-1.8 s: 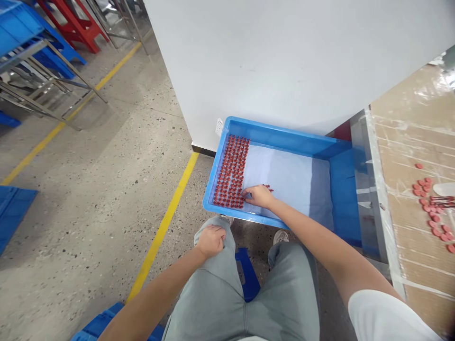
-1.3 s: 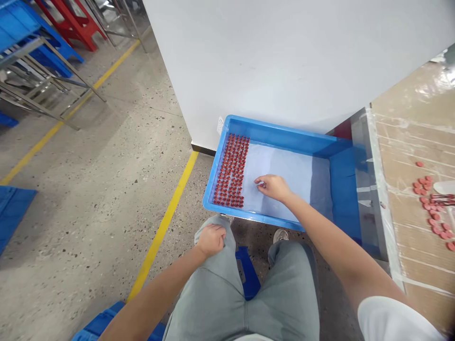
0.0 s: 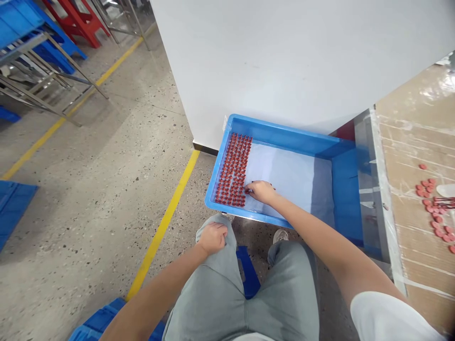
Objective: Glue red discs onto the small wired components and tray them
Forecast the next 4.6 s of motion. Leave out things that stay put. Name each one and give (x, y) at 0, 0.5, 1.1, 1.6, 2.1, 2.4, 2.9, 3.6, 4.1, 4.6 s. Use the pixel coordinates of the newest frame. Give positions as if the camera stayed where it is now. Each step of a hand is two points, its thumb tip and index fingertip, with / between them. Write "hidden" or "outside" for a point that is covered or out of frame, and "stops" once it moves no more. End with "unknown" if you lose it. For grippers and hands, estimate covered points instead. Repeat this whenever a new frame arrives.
small red disc component: hidden hidden hidden (256, 181) (251, 182) (251, 187) (248, 188) (245, 188) (245, 188) hidden
small red disc component: hidden hidden hidden hidden hidden hidden hidden hidden (271, 182) (250, 184)
right hand: (250, 193)/(245, 190) (250, 193)/(246, 190) (255, 185)/(252, 181) (256, 186)/(254, 183) (251, 185)/(249, 183) (251, 190)/(251, 186) (250, 189)/(248, 185) (274, 177)/(273, 175) (269, 184)/(269, 184) (253, 187)/(247, 185)

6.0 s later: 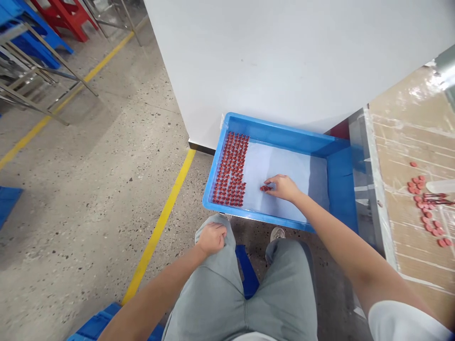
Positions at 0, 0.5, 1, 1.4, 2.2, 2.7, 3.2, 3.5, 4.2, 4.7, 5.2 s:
small red disc component: hidden (260, 184) (251, 179) (246, 178) (245, 179) (245, 179) hidden hidden hidden hidden hidden
small red disc component: hidden hidden hidden hidden (265, 188) (254, 177) (248, 175) stops
small red disc component: hidden hidden hidden hidden hidden hidden hidden hidden hidden (272, 186) (260, 175)
right hand: (267, 190)/(265, 183) (261, 188)/(257, 185) (252, 183)/(250, 176) (249, 181)/(245, 175) (266, 189)/(267, 186) (255, 180)/(251, 176) (251, 179)/(247, 172) (250, 178)/(247, 172) (254, 173)/(251, 169) (269, 190)/(271, 186) (263, 179)/(258, 173)

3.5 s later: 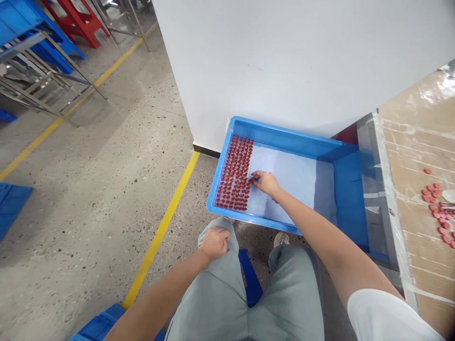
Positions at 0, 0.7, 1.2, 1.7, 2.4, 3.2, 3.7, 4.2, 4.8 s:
small red disc component: hidden hidden (276, 191) (264, 179) (255, 175) (252, 174) stops
small red disc component: (275, 201) (275, 201) (275, 201) (275, 201) (275, 201) (275, 201) (275, 201) (275, 196) (267, 184)
right hand: (254, 182)/(251, 176) (258, 177)/(255, 173) (274, 195)/(276, 190) (267, 183)/(262, 177) (257, 179)/(253, 172) (253, 177)/(249, 171) (264, 178)/(265, 175) (274, 199)/(275, 200) (265, 186)/(268, 188)

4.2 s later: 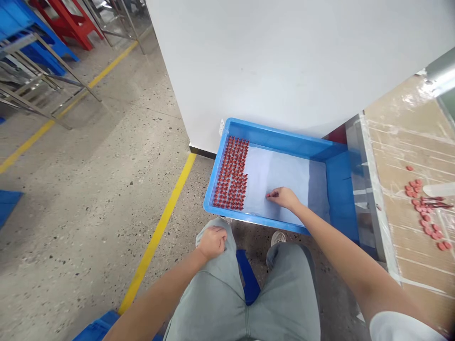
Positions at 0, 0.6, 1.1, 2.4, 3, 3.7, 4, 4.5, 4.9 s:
small red disc component: (271, 195) (263, 184) (258, 187) (250, 173) (248, 170) (247, 170) (246, 170) (246, 170) hidden
right hand: (269, 197)/(270, 199) (261, 185)/(264, 188) (255, 188)/(260, 187) (252, 175)/(251, 171) (249, 172)/(247, 169) (249, 172)/(247, 169) (255, 173)/(253, 168) (254, 164)/(257, 166) (244, 163)/(247, 163)

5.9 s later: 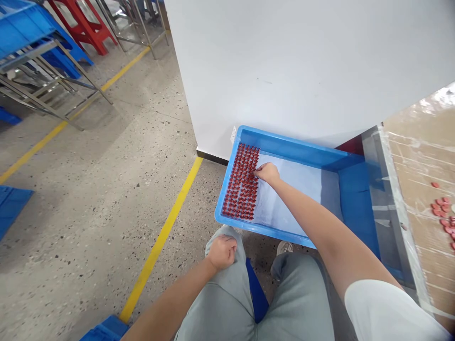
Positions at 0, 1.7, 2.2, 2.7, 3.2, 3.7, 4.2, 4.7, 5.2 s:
left hand: (231, 250)/(234, 253) outside unknown
right hand: (253, 173)/(256, 173) outside unknown

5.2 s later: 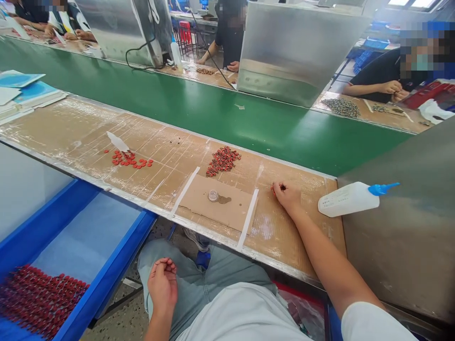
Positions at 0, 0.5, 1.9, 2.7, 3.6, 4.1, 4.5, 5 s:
handful of red disc components: (282, 189) (230, 163) (86, 253) stops
small red disc component: hidden hidden hidden (99, 235) (61, 257) (59, 265) (58, 267) (56, 268)
left hand: (168, 262)/(166, 262) (136, 294)/(139, 293) outside/(103, 340) stops
right hand: (274, 182)/(277, 192) (219, 146)/(229, 158) (84, 260)/(92, 249) (97, 242)/(99, 238) (63, 258)/(55, 257) (63, 265)/(51, 268) (62, 265)/(49, 269) (59, 268)/(49, 272)

